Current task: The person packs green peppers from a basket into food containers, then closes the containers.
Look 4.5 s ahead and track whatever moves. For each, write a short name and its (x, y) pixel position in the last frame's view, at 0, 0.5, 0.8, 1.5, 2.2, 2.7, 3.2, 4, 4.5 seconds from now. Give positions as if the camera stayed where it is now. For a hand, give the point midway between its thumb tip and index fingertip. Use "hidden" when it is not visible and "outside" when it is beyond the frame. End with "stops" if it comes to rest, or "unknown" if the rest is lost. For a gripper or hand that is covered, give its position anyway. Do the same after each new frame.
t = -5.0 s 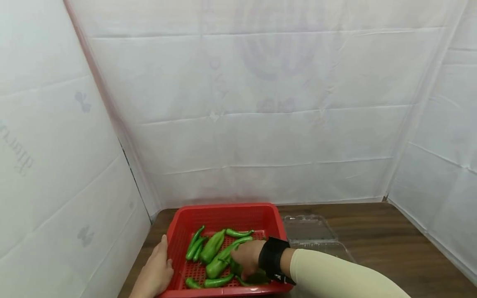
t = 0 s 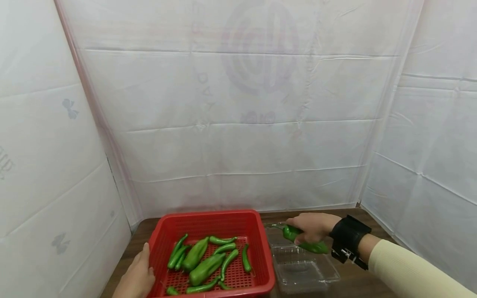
large dark green pepper: (305, 240) (311, 244) (311, 248) (311, 257) (309, 265) (306, 266) (306, 270) (305, 276) (305, 278)
right hand: (285, 240) (291, 243) (293, 249) (295, 258) (293, 265) (291, 266) (291, 271) (287, 274) (288, 277)

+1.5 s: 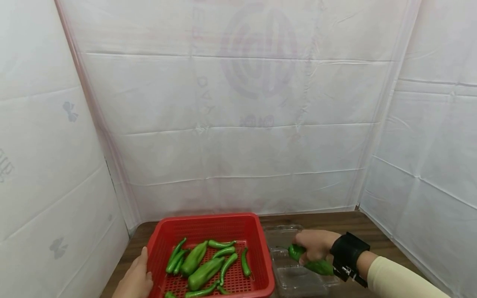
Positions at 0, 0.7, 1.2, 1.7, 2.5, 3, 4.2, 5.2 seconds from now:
large dark green pepper: (311, 261) (308, 268) (306, 269) (306, 274) (305, 279) (305, 281) stops
right hand: (294, 261) (293, 268) (291, 270) (291, 275) (287, 277) (288, 281) (289, 285) (289, 285)

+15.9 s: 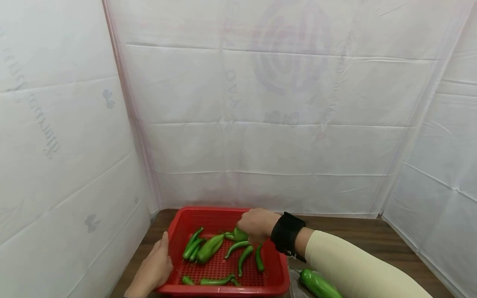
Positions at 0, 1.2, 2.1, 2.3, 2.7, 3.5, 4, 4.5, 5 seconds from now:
large light green pepper: (247, 234) (268, 229) (282, 231) (286, 232) (292, 234) (300, 237) (306, 238) (311, 242) (314, 251)
right hand: (243, 237) (264, 232) (279, 231) (282, 233) (288, 237) (297, 240) (300, 242) (304, 245) (305, 253)

